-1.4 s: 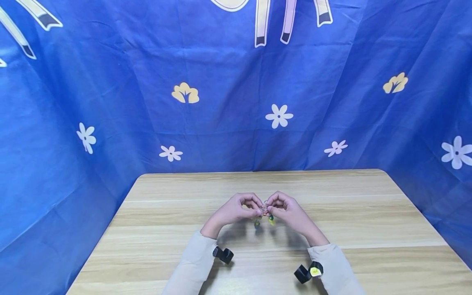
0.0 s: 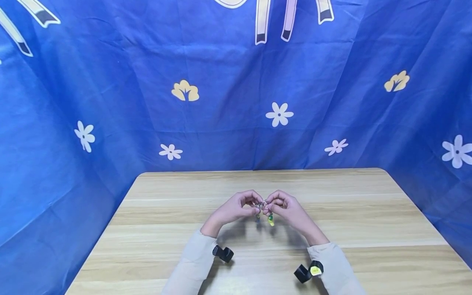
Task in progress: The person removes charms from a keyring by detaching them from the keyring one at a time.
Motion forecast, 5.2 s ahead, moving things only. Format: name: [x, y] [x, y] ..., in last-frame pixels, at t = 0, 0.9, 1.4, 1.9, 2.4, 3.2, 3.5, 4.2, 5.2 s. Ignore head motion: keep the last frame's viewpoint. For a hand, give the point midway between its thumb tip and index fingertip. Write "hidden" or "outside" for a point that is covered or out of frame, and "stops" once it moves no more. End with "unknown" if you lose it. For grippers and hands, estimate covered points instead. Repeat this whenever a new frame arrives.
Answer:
gray-blue charm with gold ring: [257, 219] [250, 221] [251, 224] [249, 226] [254, 223] [252, 226] [257, 220] stops

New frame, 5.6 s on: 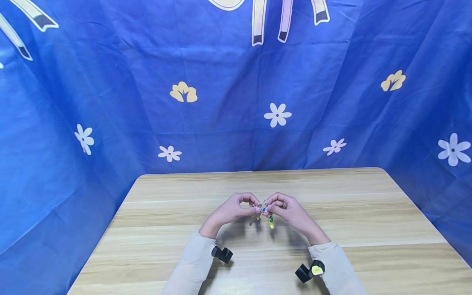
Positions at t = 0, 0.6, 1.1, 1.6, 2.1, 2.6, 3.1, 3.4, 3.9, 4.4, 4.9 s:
yellow and green charm: [271, 221] [270, 221] [268, 220] [269, 219] [269, 219] [270, 214] [275, 207] [280, 210] [279, 210] [276, 207] [276, 206]
left hand: [248, 211] [248, 211] [249, 206] [249, 206] [248, 208] [247, 205] stops
right hand: [255, 207] [254, 208] [253, 206] [253, 204] [255, 205] [257, 203] [267, 198] [271, 200] [272, 202] [271, 198] [267, 197]

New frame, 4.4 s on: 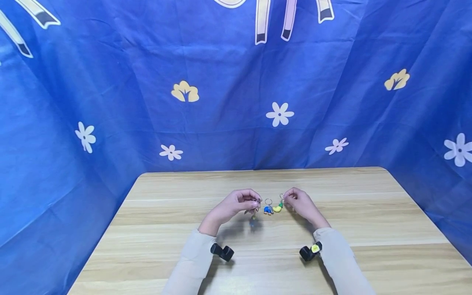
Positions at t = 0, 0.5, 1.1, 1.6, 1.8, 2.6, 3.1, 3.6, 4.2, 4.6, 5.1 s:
gray-blue charm with gold ring: [253, 220] [255, 217] [256, 217] [259, 217] [256, 219] [260, 221] [263, 222] [267, 218] [266, 216] [268, 216] [270, 217]
right hand: [273, 199] [270, 197] [270, 193] [276, 189] [276, 188] [249, 206] [247, 213] [250, 208] [252, 204] stops

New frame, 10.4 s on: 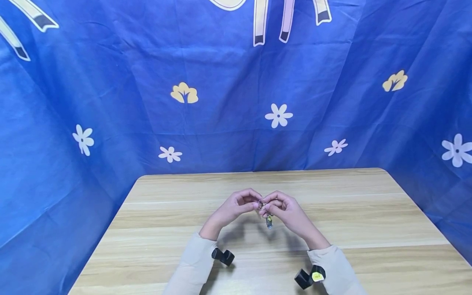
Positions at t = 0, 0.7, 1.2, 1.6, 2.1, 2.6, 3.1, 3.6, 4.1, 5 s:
gray-blue charm with gold ring: [269, 221] [272, 220] [271, 218] [271, 216] [271, 213] [272, 216] [271, 217] [270, 217] [265, 223] [256, 222]
metal keyring with key: [260, 206] [261, 206] [263, 206] [264, 205] [262, 204] [262, 207] [261, 207] [261, 206] [260, 205] [239, 212]
left hand: [248, 204] [251, 206] [251, 205] [252, 205] [250, 203] [249, 207] [249, 208] [249, 207] [248, 203] [228, 208]
right hand: [252, 205] [254, 202] [257, 201] [258, 201] [258, 200] [258, 200] [257, 202] [256, 203] [254, 207] [243, 210]

